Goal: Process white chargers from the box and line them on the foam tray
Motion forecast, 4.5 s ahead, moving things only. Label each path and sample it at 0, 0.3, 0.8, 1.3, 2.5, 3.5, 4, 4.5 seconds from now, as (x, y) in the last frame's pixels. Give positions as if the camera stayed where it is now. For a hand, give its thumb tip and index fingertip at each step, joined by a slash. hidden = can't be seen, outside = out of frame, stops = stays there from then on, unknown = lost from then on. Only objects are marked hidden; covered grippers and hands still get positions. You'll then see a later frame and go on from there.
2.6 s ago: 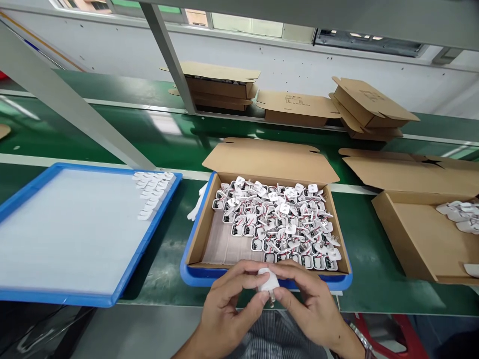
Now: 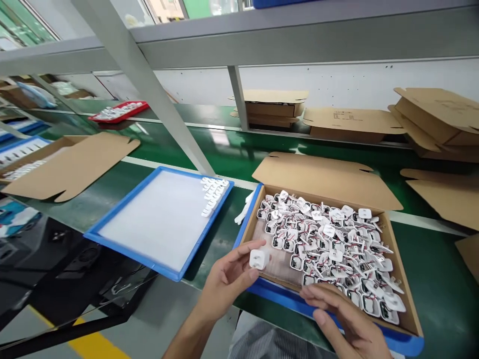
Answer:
white charger: (258, 259) (291, 283) (306, 297) (310, 293) (194, 223) (201, 221) stops
white charger: (278, 242) (278, 242) (278, 242) (278, 242) (278, 242) (278, 242) (277, 239) (305, 299)
left hand: (262, 272)/(267, 247) (284, 288)/(295, 276) (297, 309)/(308, 296) (305, 302)/(315, 293) (199, 223)/(193, 221) (196, 221)/(191, 213) (285, 253)/(279, 223) (304, 316)/(308, 273)
right hand: (312, 309)/(302, 287) (305, 301)/(297, 274) (315, 308)/(309, 285) (315, 304)/(311, 277) unknown

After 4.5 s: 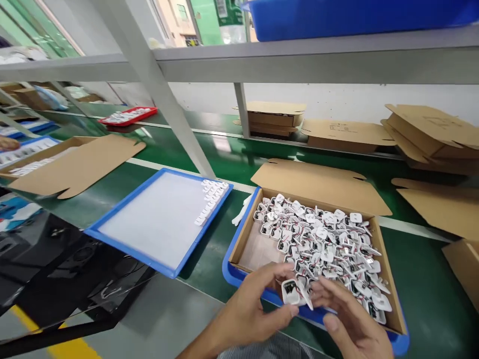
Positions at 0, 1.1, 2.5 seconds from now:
left hand: (292, 307)/(296, 267) (290, 286)/(295, 278) (287, 297)/(295, 283)
right hand: (322, 309)/(318, 281) (307, 307)/(304, 295) (301, 302)/(293, 273)

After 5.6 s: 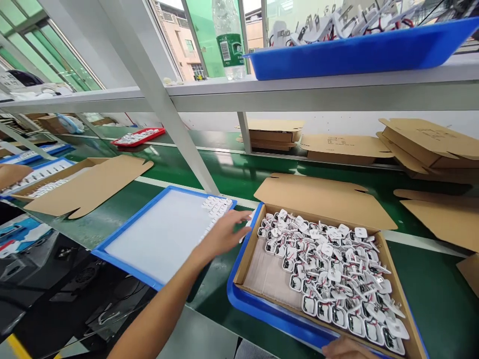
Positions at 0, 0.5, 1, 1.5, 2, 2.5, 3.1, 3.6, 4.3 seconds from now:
white charger: (263, 232) (275, 256) (295, 294) (311, 305) (306, 303) (307, 311) (311, 316) stops
left hand: (247, 226)/(251, 214) (261, 231)/(272, 220) (291, 301)/(288, 253) (305, 318)/(319, 302) (302, 306)/(312, 307) (308, 324)/(315, 303) (301, 327)/(315, 310) (304, 331)/(310, 320) (302, 326)/(311, 313)

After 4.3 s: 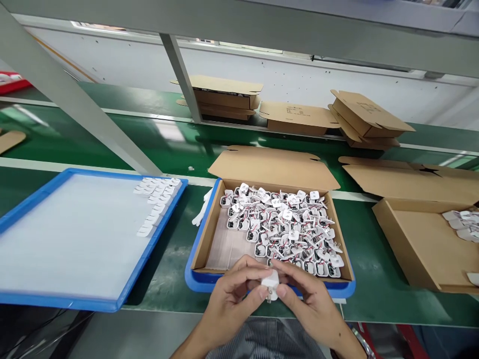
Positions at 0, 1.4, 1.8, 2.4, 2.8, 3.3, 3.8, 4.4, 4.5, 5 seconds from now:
white charger: (270, 281) (134, 245) stops
white charger: (232, 222) (232, 222) (232, 224) (262, 267) (277, 277) (276, 277) (271, 275) (273, 278) (274, 280) (276, 283)
left hand: (265, 290)/(273, 277) (114, 244)/(104, 233) (232, 240)/(231, 213) (259, 276)/(268, 248) (277, 288)/(281, 270) (272, 284)/(282, 268) (268, 280)/(277, 263) (265, 284)/(276, 265) (266, 287)/(278, 268) (269, 291)/(280, 281)

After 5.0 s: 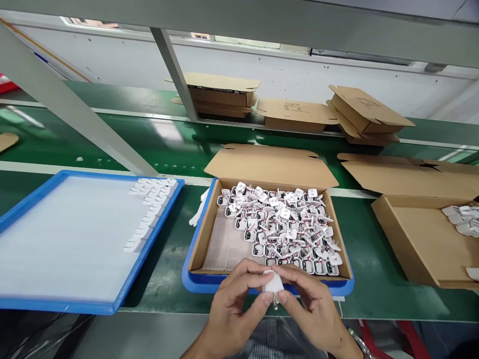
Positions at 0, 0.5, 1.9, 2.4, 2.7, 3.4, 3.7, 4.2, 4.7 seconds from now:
left hand: (266, 293)/(276, 282) (268, 288)/(278, 274) (268, 295)/(280, 283) (271, 284)/(283, 272) (271, 288)/(282, 268) (272, 286)/(280, 275) (269, 284)/(279, 272) (270, 279)/(278, 270) (270, 285)/(279, 276)
right hand: (279, 292)/(271, 267) (278, 290)/(273, 262) (280, 295)/(274, 270) (282, 286)/(276, 262) (284, 285)/(278, 260) (280, 288)/(274, 266) (279, 289)/(274, 263) (281, 288)/(275, 260) (281, 285)/(273, 264)

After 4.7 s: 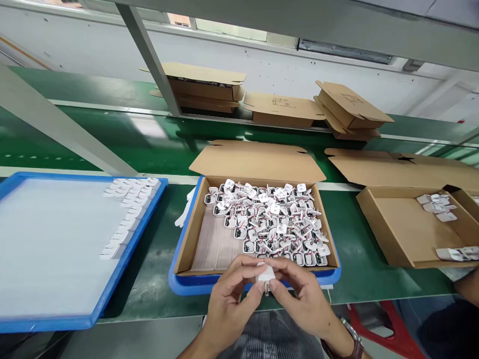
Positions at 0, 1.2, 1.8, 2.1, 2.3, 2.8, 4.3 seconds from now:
left hand: (260, 281)/(269, 272) (259, 281)/(268, 268) (256, 273)/(264, 267) (259, 278)/(269, 265) (260, 284)/(264, 262) (258, 283)/(263, 267) (262, 277)/(269, 263)
right hand: (271, 280)/(263, 260) (283, 283)/(280, 276) (274, 295)/(269, 279) (281, 284)/(272, 275) (278, 286)/(271, 277) (274, 289)/(265, 277) (274, 286)/(270, 257)

